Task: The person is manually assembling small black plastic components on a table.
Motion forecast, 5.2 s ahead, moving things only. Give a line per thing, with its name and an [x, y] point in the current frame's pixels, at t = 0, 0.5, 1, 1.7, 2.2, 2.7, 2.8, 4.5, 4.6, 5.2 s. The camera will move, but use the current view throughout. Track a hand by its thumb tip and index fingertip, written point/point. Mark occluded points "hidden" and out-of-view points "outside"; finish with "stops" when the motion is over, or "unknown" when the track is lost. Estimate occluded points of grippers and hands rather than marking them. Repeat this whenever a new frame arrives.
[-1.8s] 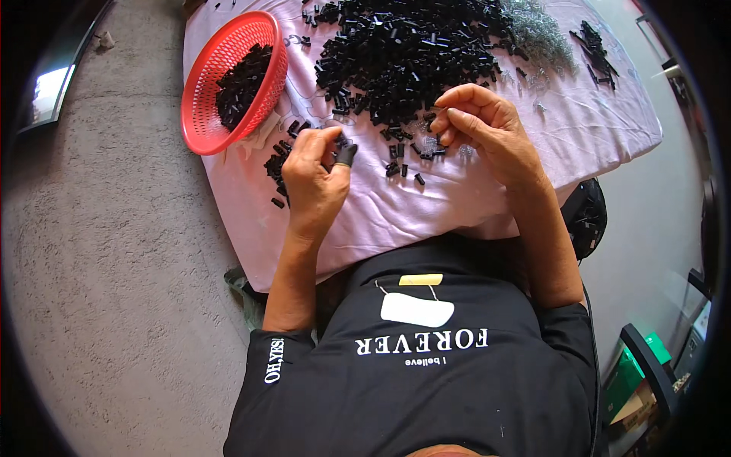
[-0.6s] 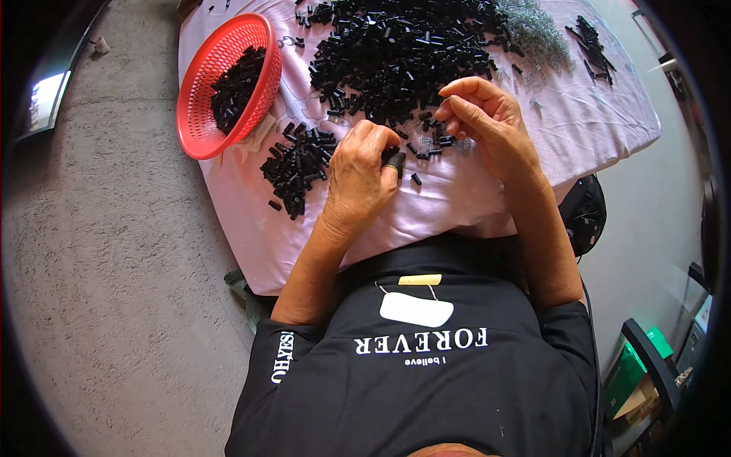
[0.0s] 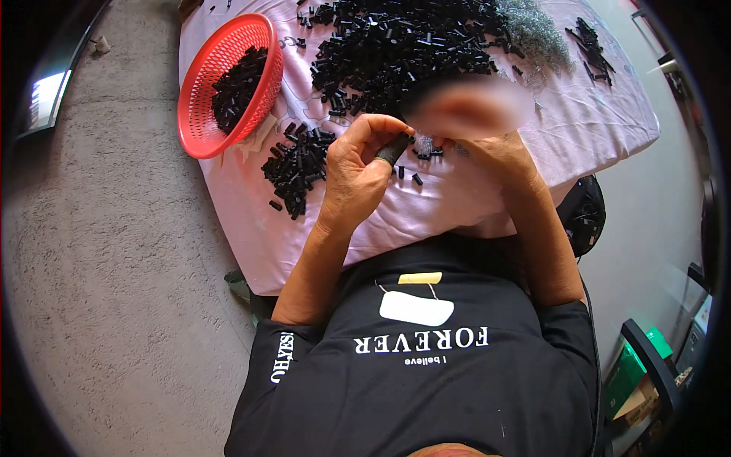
small black plastic clip piece: [409, 136] [418, 133] [422, 132] [430, 129] [433, 120] [439, 108] [439, 108] [430, 126] [430, 126] hidden
left hand: [397, 147]/[404, 129] [405, 139]/[408, 123] [413, 141]/[409, 119] [419, 142]/[419, 130] [415, 135]/[424, 120] [407, 156]/[416, 145] [407, 157]/[415, 145] [412, 143]/[414, 132] stops
right hand: [435, 122]/[428, 114] [428, 143]/[424, 127] [432, 137]/[425, 125] [437, 128]/[424, 122] [440, 119]/[423, 111] [447, 106]/[437, 101] [447, 106]/[437, 100] [440, 125]/[426, 116] [440, 125]/[426, 117] unknown

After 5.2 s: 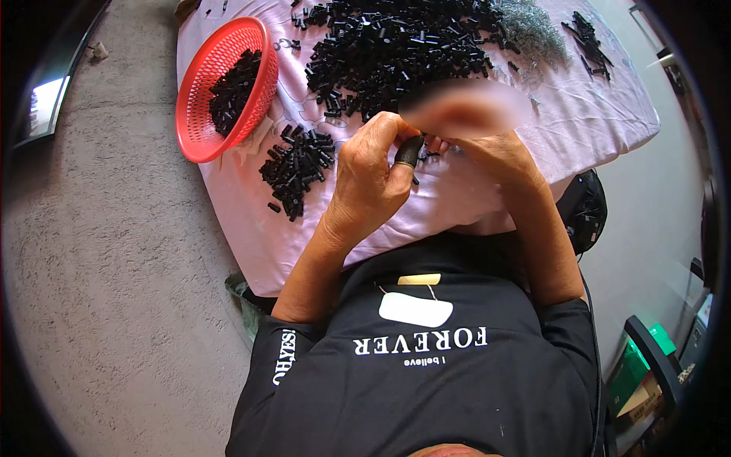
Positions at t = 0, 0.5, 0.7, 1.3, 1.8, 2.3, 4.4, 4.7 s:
left hand: [408, 148]/[411, 136] [411, 150]/[411, 136] [411, 145]/[410, 135] [407, 168]/[413, 151] [399, 179]/[408, 166] [400, 189]/[418, 178] [393, 187]/[403, 174] [402, 167]/[418, 153]

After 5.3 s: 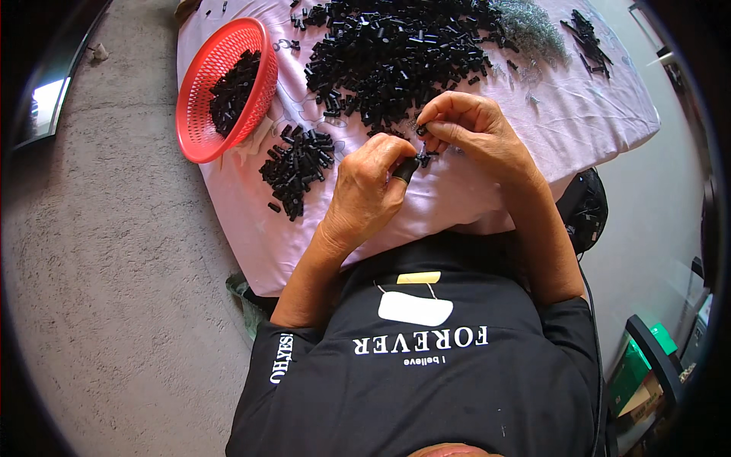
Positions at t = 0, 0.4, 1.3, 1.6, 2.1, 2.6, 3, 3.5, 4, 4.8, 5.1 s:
left hand: [401, 169]/[410, 152] [401, 177]/[407, 159] [393, 179]/[406, 163] [394, 169]/[410, 153] [381, 160]/[396, 140] [379, 151]/[392, 135] [353, 146]/[365, 129] [380, 159]/[387, 143] [379, 160]/[393, 143] [407, 138]/[408, 125] [414, 138]/[409, 127]

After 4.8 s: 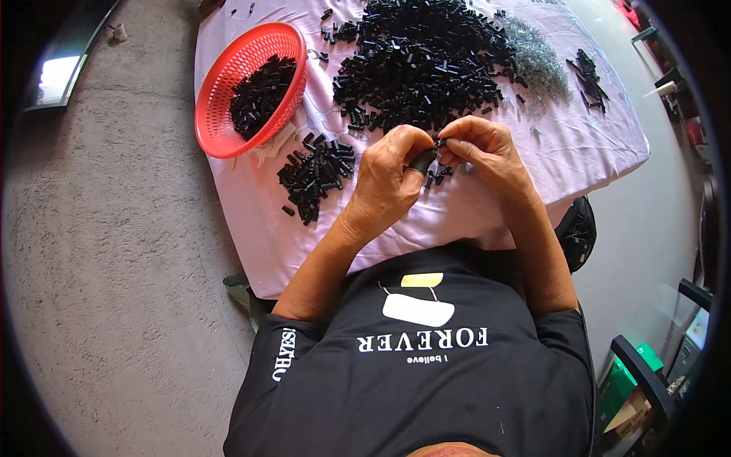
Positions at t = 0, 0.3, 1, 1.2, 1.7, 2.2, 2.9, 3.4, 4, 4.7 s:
small black plastic clip piece: [440, 143] [440, 146] [441, 149] [439, 149] [438, 147] [439, 147] [441, 148] [445, 153] [446, 160] hidden
small black plastic clip piece: [434, 149] [435, 149] [434, 152] [433, 154] [433, 151] [435, 151] [440, 151] [445, 156] [446, 162] hidden
left hand: [423, 157]/[427, 145] [430, 158]/[428, 147] [436, 161]/[430, 154] [434, 161]/[428, 155] [429, 160]/[428, 151] [426, 164]/[429, 153] [434, 165]/[432, 154] [434, 171]/[443, 144] [437, 173]/[449, 148] [359, 159]/[361, 137]
right hand: [449, 140]/[440, 135] [449, 142]/[439, 138] [448, 145]/[438, 142] [447, 147]/[438, 142] [446, 144]/[437, 139] [446, 146]/[435, 140] [449, 144]/[443, 138] [451, 150]/[442, 137] [452, 155]/[442, 141] [466, 131]/[455, 124]

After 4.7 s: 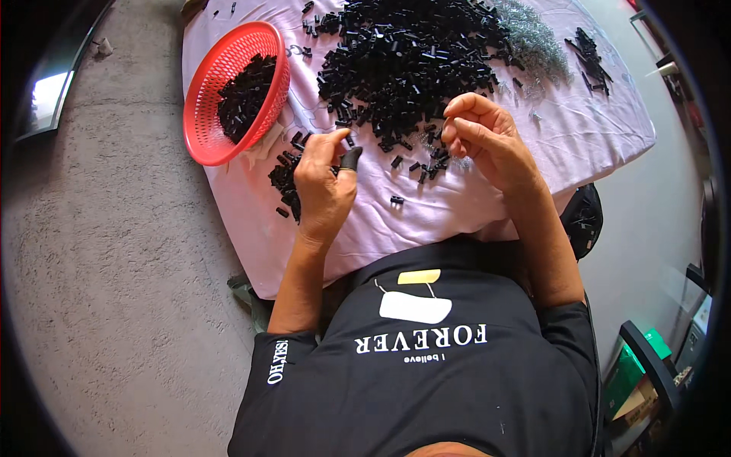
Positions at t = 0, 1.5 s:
small black plastic clip piece: [397, 161] [423, 144]
left hand: [349, 155]/[350, 132] [414, 157]/[415, 144]
right hand: [460, 121]/[447, 113] [431, 150]/[424, 134]

